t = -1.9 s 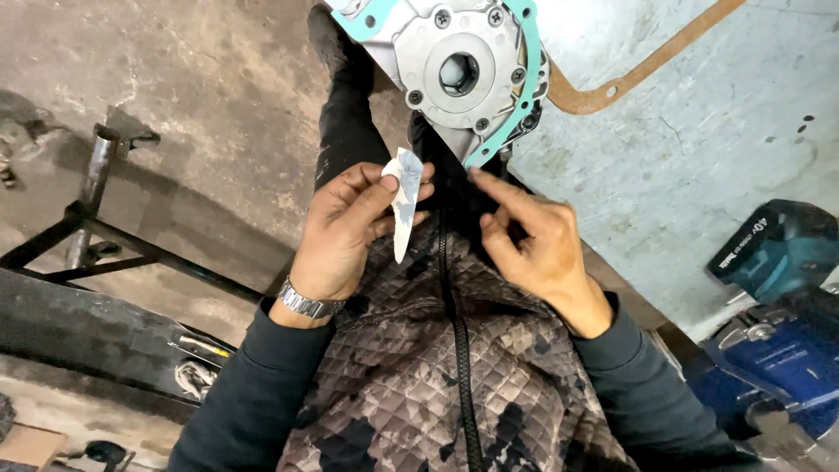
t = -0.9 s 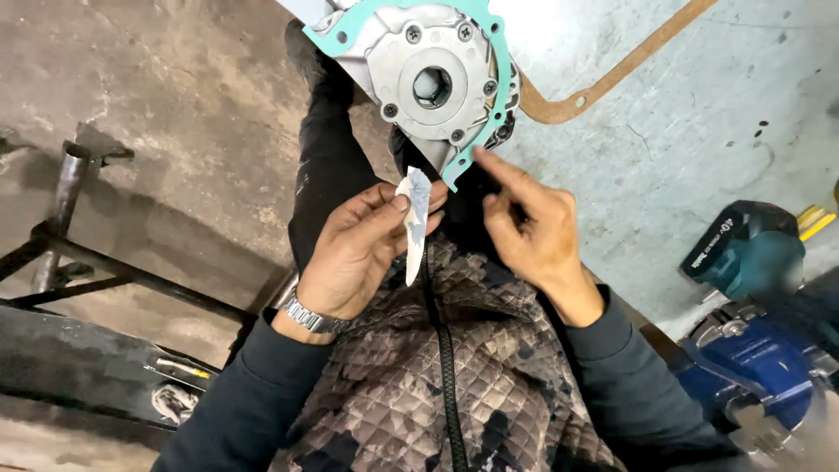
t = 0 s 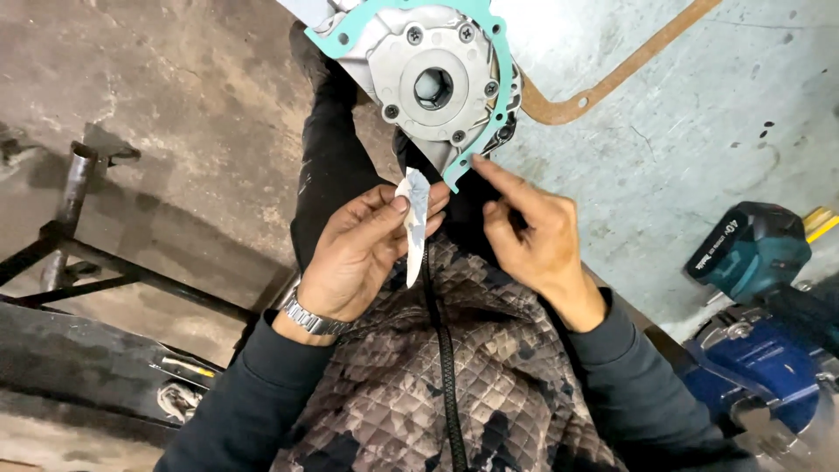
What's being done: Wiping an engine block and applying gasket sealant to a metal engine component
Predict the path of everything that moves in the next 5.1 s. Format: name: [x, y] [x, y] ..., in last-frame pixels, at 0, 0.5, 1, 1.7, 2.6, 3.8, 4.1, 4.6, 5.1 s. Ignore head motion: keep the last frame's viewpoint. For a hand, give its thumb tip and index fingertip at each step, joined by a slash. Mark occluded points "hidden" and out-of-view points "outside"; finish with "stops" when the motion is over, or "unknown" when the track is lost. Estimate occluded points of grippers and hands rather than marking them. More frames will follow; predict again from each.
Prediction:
white paper scrap with grey sealant: [416, 220] [415, 218] [414, 217] [412, 216] [412, 214] [408, 211] [408, 213] [424, 222] [434, 224]
left hand: [404, 198]/[415, 201] [404, 198]/[414, 203] [404, 197]/[413, 201] [401, 196]/[410, 201] [403, 196]/[406, 202] [397, 193]/[402, 197] [399, 193]/[404, 200] [417, 203]/[424, 213] [423, 206]/[431, 209]
right hand: [488, 203]/[475, 156] [475, 222]/[464, 173] [471, 216]/[458, 169] [474, 224]/[457, 190] [484, 206]/[474, 161] [499, 174]/[495, 118] [488, 190]/[481, 144] [455, 252]/[439, 203] [522, 170]/[516, 115]

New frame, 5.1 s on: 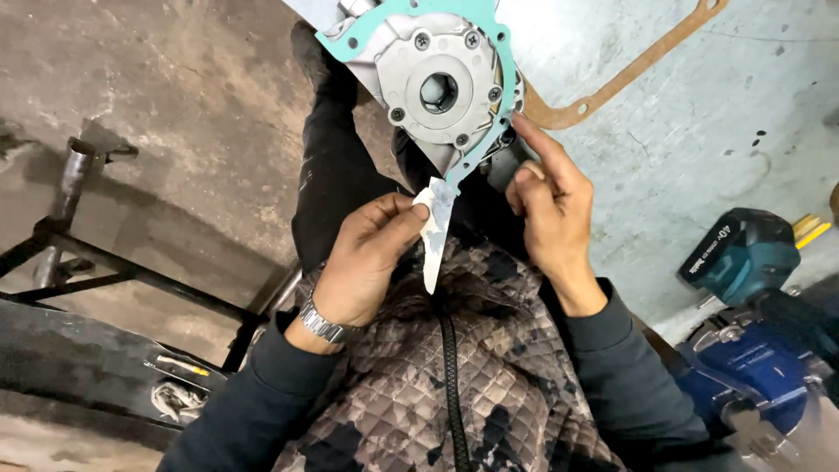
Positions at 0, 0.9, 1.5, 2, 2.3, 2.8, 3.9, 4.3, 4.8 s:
white paper scrap with grey sealant: [437, 227] [436, 220] [436, 219] [424, 212] [427, 210] [428, 208] [427, 208] [428, 208] [417, 231]
left hand: [426, 209]/[433, 212] [428, 199]/[431, 205] [429, 197]/[433, 204] [410, 188]/[419, 191] [416, 185]/[423, 191] [417, 185]/[425, 193] [418, 183]/[425, 189] [420, 183]/[425, 193] [414, 209]/[420, 214]
right hand: [522, 176]/[517, 123] [510, 171]/[509, 119] [501, 182]/[501, 132] [506, 175]/[510, 122] [499, 179]/[502, 124] [489, 197]/[489, 145] [464, 234]/[456, 193] [465, 233]/[458, 196] [500, 242]/[500, 206]

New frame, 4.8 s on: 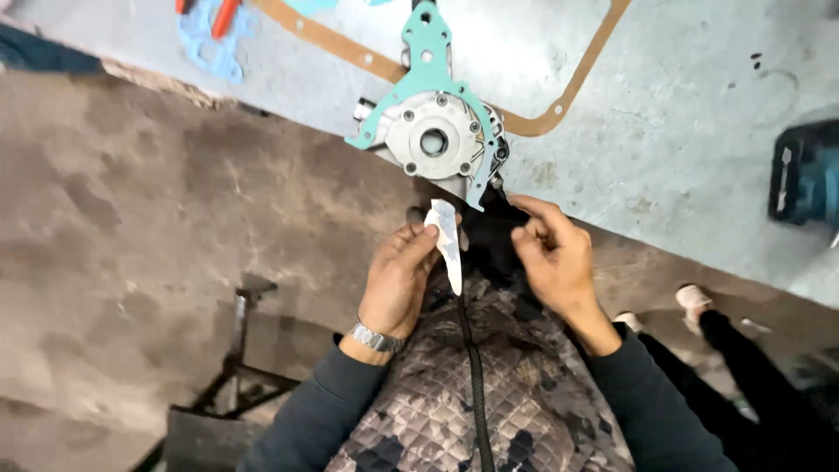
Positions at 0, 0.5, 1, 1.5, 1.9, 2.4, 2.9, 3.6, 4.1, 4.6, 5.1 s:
white paper scrap with grey sealant: [447, 240] [462, 310] [449, 288] [466, 242] [469, 246] [468, 246] [466, 243] [498, 246] [495, 247] [483, 241] [485, 238]
left hand: [438, 223]/[446, 228] [461, 300]/[462, 296] [444, 270]/[455, 276] [454, 236]/[466, 229] [456, 241]/[463, 243] [457, 239]/[463, 242] [454, 240]/[460, 242] [480, 239]/[487, 237] [479, 241]/[486, 239] [467, 232]/[474, 231] [468, 232]/[471, 231]
right hand: [523, 231]/[512, 203] [496, 343]/[491, 304] [567, 239]/[540, 204] [512, 111]/[478, 99] [510, 124]/[485, 107] [514, 143]/[488, 118] [525, 175]/[498, 146] [534, 232]/[502, 215] [547, 167]/[514, 148] [534, 158]/[506, 143] [522, 173]/[497, 153]

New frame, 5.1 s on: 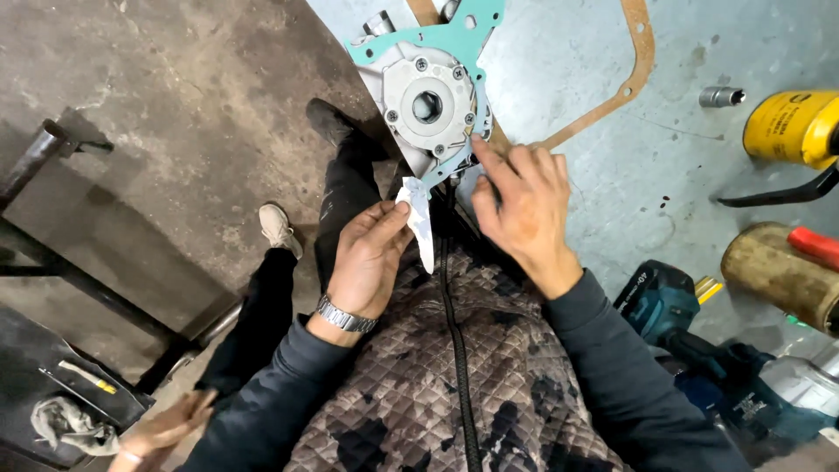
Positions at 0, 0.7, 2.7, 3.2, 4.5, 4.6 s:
left hand: [408, 204]/[409, 205] [417, 209]/[425, 217] unknown
right hand: [481, 180]/[473, 148] [474, 218]/[466, 181] [509, 70]/[476, 57] [522, 84]/[479, 74] [522, 127]/[505, 83] [527, 127]/[510, 83]

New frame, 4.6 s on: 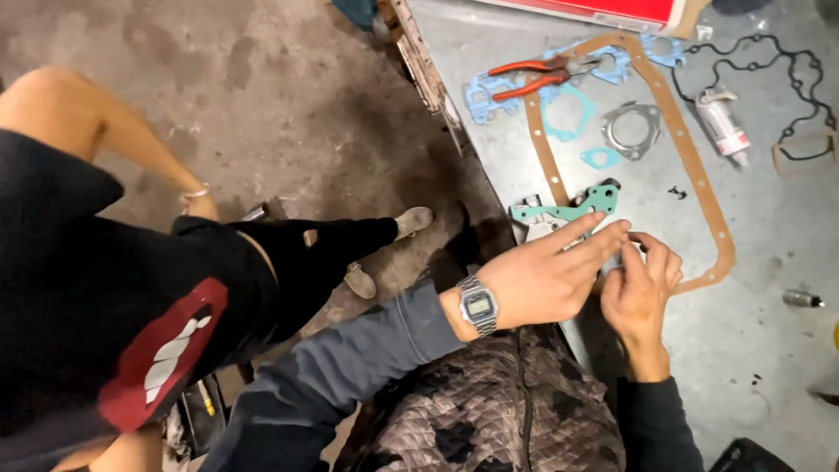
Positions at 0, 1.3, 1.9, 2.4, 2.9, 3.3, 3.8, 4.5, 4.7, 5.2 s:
white paper scrap with grey sealant: hidden [484, 288] [501, 299] [532, 299] [529, 305] [514, 267] [513, 237] [517, 235] [515, 240] [520, 250]
left hand: [593, 265]/[607, 255] [478, 275]/[481, 279] [493, 283]/[492, 287] [528, 290]/[529, 286] [524, 295]/[527, 291] [510, 255]/[510, 259] [506, 226]/[506, 227] [513, 221]/[513, 220] [508, 227]/[508, 227] [511, 234]/[514, 232]
right hand: [624, 272]/[615, 241] [616, 268]/[592, 244] [614, 277]/[599, 241] [585, 317]/[570, 290] [554, 321]/[543, 287] [615, 260]/[615, 225] [611, 248]/[599, 218] [611, 254]/[594, 226] [609, 255]/[595, 228] [570, 259]/[557, 222]

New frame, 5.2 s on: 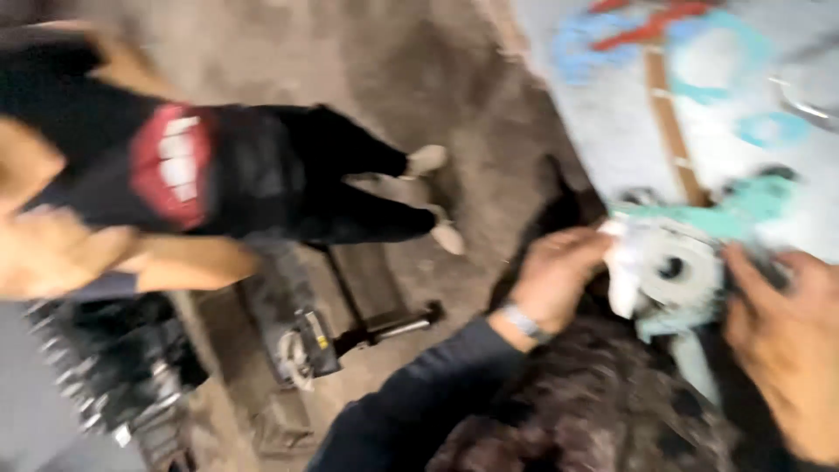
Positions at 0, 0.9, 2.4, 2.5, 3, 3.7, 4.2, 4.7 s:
white paper scrap with grey sealant: [621, 266] [639, 301] [626, 273] [628, 273] [622, 269] [621, 263] [629, 264] [632, 270]
left hand: [611, 247]/[617, 241] [633, 284]/[635, 283] [622, 258]/[621, 262] [622, 257]/[621, 263] [617, 253]/[616, 259] [618, 247]/[619, 251] [624, 252]/[625, 253] [626, 258]/[629, 257]
right hand: [699, 277]/[685, 228] [671, 325]/[676, 282] [773, 258]/[767, 221] [773, 257]/[769, 216] [781, 248]/[780, 208] [789, 227]/[789, 181] [763, 263]/[747, 229] [665, 295]/[660, 252]

